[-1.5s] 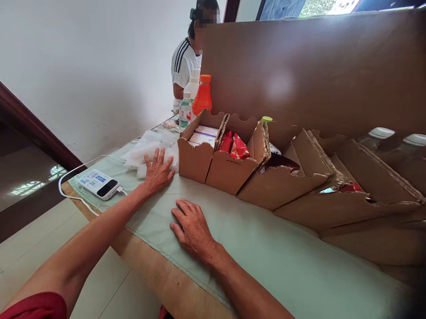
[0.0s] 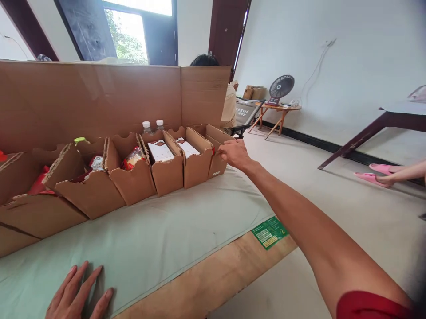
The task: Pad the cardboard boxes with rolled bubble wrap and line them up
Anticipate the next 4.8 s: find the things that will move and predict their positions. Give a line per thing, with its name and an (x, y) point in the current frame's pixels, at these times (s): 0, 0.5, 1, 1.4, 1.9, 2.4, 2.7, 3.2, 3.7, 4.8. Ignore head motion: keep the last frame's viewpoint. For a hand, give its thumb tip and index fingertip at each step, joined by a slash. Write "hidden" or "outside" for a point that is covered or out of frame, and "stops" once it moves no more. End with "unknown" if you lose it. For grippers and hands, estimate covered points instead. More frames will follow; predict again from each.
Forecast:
cardboard box with red snack packets: (217, 151) (224, 188) (196, 210) (193, 199) (191, 183) stops
bubble wrap strip: hidden hidden hidden hidden hidden hidden hidden hidden outside (52, 311)
right hand: (216, 143)/(215, 139) (211, 185)/(213, 185) (251, 169)/(247, 171) (231, 195)/(219, 197) (222, 220)/(220, 212) (96, 299)/(92, 302) (86, 290)/(84, 294) (87, 293)/(84, 298) (90, 290)/(85, 296) (129, 255)/(131, 246)

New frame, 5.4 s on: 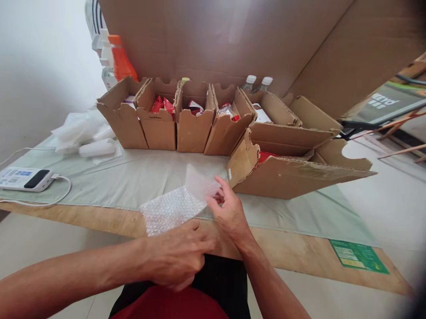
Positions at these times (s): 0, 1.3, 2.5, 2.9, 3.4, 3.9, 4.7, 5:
cardboard box with red snack packets: (290, 164) (297, 168) (302, 165) stops
bubble wrap strip: (178, 204) (230, 236) (216, 232) (229, 209) (207, 213) (210, 214) (219, 225) (216, 210)
left hand: (195, 262)/(189, 262) (261, 205)/(252, 168) (180, 211)/(183, 205) (176, 194)/(177, 197) (188, 223)/(200, 215) (187, 222)/(197, 217) (184, 246)/(213, 239) (197, 227)/(202, 216)
right hand: (207, 197)/(210, 179) (314, 190)/(317, 183) (255, 225)/(250, 215) (284, 225)/(280, 227) (225, 227)/(215, 214) (255, 220)/(250, 210) (230, 263)/(222, 254) (244, 257)/(248, 231)

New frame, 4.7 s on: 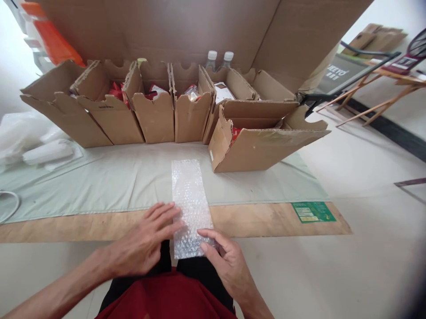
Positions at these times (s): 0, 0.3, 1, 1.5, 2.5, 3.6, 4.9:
bubble wrap strip: (190, 208) (186, 194) (185, 198) (185, 204) (195, 229) (294, 121) hidden
left hand: (158, 235)/(185, 222) (169, 215)/(174, 203) (169, 217)/(177, 208) (172, 215)/(178, 206) (184, 232)/(180, 196) (236, 155)/(250, 153) unknown
right hand: (201, 241)/(195, 234) (212, 233)/(214, 208) (197, 212)/(191, 206) (196, 214)/(188, 209) (195, 233)/(192, 211) (309, 113)/(307, 109) (289, 154)/(287, 150)

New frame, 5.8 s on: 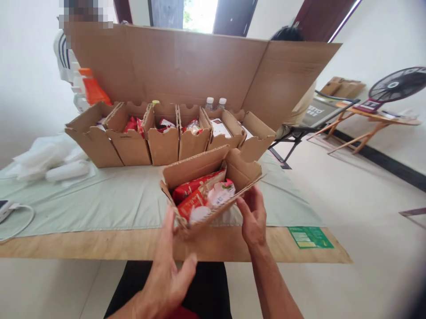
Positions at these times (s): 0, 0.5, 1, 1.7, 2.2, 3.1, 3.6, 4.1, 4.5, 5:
cardboard box with red snack packets: (210, 191) (226, 209) (318, 201) (294, 153) (281, 143) (280, 135) stops
cardboard box with white carton: (253, 135) (253, 135) (253, 135) (253, 135) (253, 135) (253, 135) (269, 156) (317, 212) (277, 193) (198, 162)
left hand: (186, 248)/(173, 211) (197, 236)/(198, 234) (270, 251)/(272, 210) (228, 226)/(236, 216) (228, 225)/(236, 216) (228, 226)/(236, 216) (220, 199)/(218, 184) (243, 196)/(235, 171) (228, 203)/(226, 186) (177, 188)/(169, 174)

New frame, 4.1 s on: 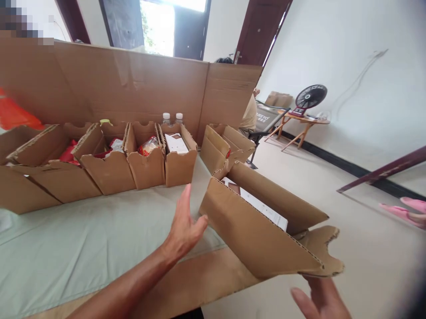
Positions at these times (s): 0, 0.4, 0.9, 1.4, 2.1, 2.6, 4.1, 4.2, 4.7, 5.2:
cardboard box with red snack packets: (228, 149) (228, 149) (228, 149) (224, 151) (222, 149) (218, 148) (205, 153) stops
cardboard box with white carton: (266, 222) (227, 210) (153, 184) (147, 188) (139, 190) (141, 192) (151, 175) (156, 175) (157, 176) (146, 180)
left hand: (202, 215)/(193, 187) (183, 229)/(182, 207) (128, 220)/(120, 203) (131, 219)/(126, 211) (132, 222)/(124, 211) (131, 224)/(122, 211) (121, 217)/(108, 196) (99, 224)/(93, 201) outside outside
right hand: (293, 279)/(299, 253) (237, 243)/(234, 232) (221, 185)/(227, 175) (227, 173)/(231, 169) (228, 166)/(232, 158) (223, 163)/(222, 157) (176, 200)/(182, 192) (174, 200)/(180, 192) (176, 200)/(181, 195) (168, 237)/(172, 225)

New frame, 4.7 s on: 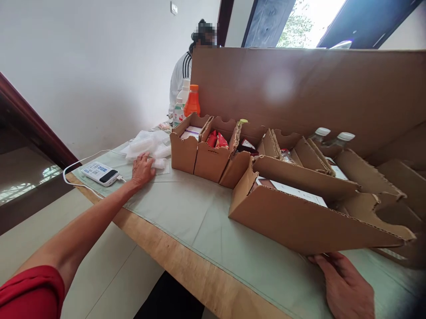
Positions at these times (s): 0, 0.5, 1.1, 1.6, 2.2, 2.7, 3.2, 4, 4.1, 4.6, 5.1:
cardboard box with white carton: (306, 211) (297, 211) stops
bubble wrap strip: (153, 164) (173, 249) hidden hidden (270, 290) (268, 279) (254, 271) (224, 279) (217, 259) (212, 264) (209, 243)
left hand: (157, 170)/(159, 161) (159, 239)/(174, 230) (183, 299)/(222, 308) outside/(207, 313) (197, 230)/(193, 206) (217, 245)/(224, 238) (206, 241)/(209, 230) (197, 195)/(202, 182) (205, 190)/(212, 176) (160, 301)/(194, 280) (190, 258)/(193, 238)
right hand: (315, 253)/(316, 249) (327, 310)/(317, 290) unknown

